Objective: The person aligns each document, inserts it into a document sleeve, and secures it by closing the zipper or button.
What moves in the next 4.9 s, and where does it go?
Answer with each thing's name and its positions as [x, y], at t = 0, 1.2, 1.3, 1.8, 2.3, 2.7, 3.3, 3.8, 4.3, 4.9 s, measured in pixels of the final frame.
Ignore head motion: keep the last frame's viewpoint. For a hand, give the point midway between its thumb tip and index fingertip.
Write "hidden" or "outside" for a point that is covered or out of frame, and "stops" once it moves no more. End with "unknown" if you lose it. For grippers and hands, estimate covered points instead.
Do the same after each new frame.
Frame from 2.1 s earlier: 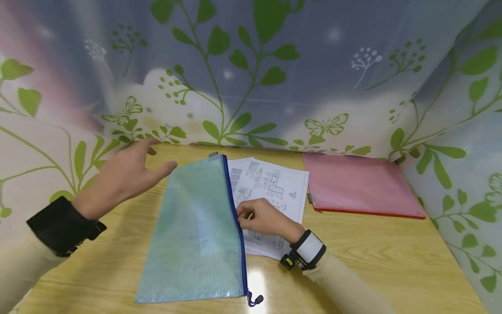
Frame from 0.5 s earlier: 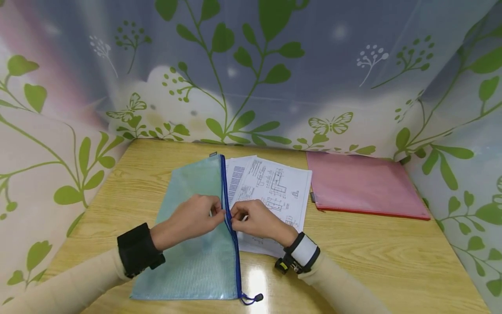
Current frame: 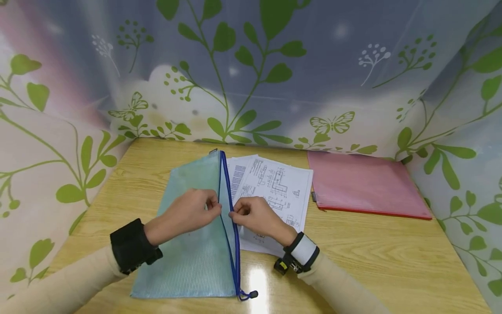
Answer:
light blue mesh zipper pouch: [192, 227] [190, 224] [189, 223] [188, 223] [190, 224] [187, 225] [186, 224] [185, 225] stops
left hand: [219, 207] [204, 194] [204, 194] [202, 193] [204, 194] [203, 196] [201, 194] [200, 195] stops
right hand: [233, 214] [237, 207] [237, 207] [271, 200] [311, 206] [327, 210] [309, 223] [303, 215] [294, 214] [293, 213]

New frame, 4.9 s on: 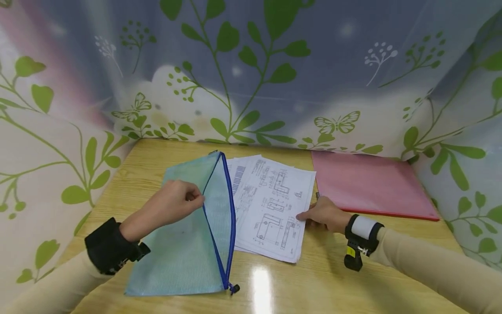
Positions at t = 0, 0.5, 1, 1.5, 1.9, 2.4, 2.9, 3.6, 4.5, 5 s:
light blue mesh zipper pouch: [185, 228] [185, 227] [184, 228] [183, 228] [181, 228] [180, 229] [199, 220] [198, 221] [201, 226] [200, 227]
technical drawing document: [273, 207] [271, 206] [274, 210] [290, 206] [312, 196] [337, 190] [331, 193] [300, 207] [285, 211] [282, 209]
left hand: [206, 199] [203, 199] [202, 199] [201, 199] [200, 200] [199, 201] [221, 193] [222, 194] [227, 203] [229, 203]
right hand: [297, 214] [296, 205] [302, 209] [318, 201] [346, 194] [377, 187] [373, 185] [337, 194] [321, 196] [317, 196]

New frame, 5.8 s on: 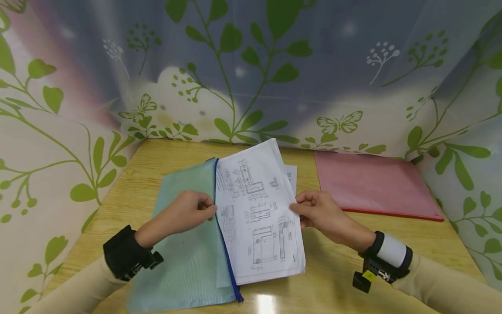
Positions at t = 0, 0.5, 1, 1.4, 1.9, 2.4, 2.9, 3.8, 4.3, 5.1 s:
light blue mesh zipper pouch: [186, 237] [186, 237] [188, 236] [191, 236] [193, 234] stops
technical drawing document: [254, 215] [251, 216] [249, 217] [244, 219] [239, 220] [230, 221] [219, 223] [205, 226] [201, 227] [198, 228]
left hand: [216, 210] [216, 208] [217, 206] [222, 206] [226, 206] stops
right hand: [289, 205] [288, 206] [285, 208] [280, 211] [274, 214] [266, 215] [255, 217] [240, 217] [234, 219] [232, 217]

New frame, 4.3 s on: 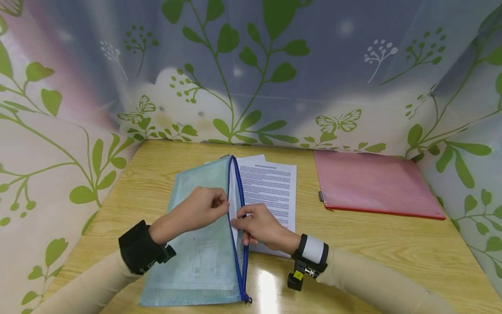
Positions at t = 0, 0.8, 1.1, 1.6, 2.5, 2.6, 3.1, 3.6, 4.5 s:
left hand: [227, 205] [226, 205] [223, 205] [220, 207] [216, 203] stops
right hand: [233, 219] [230, 218] [240, 220] [280, 211] [289, 206] [288, 205] [287, 194] [284, 211] [282, 208]

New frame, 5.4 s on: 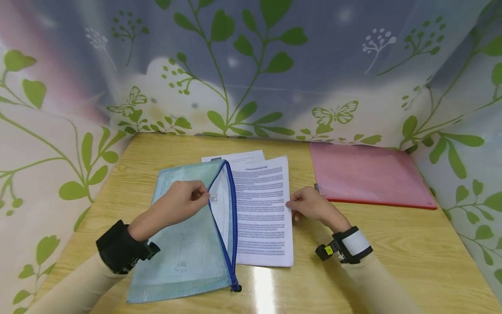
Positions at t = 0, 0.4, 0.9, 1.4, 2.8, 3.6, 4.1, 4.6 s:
printed text document: [256, 211] [269, 209] [294, 205] [336, 195] [310, 202] [284, 216] [274, 212] [266, 211]
right hand: [287, 205] [298, 203] [327, 199] [377, 191] [349, 190] [318, 199] [306, 196] [300, 194]

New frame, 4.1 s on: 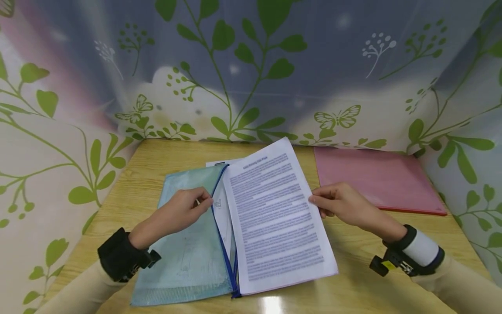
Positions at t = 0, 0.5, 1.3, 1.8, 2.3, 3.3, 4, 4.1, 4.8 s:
printed text document: [275, 216] [267, 215] [268, 220] [270, 230] [269, 217] [259, 216] [253, 219] [252, 219] [249, 220]
right hand: [307, 201] [302, 198] [296, 206] [295, 214] [299, 204] [290, 209] [286, 212] stops

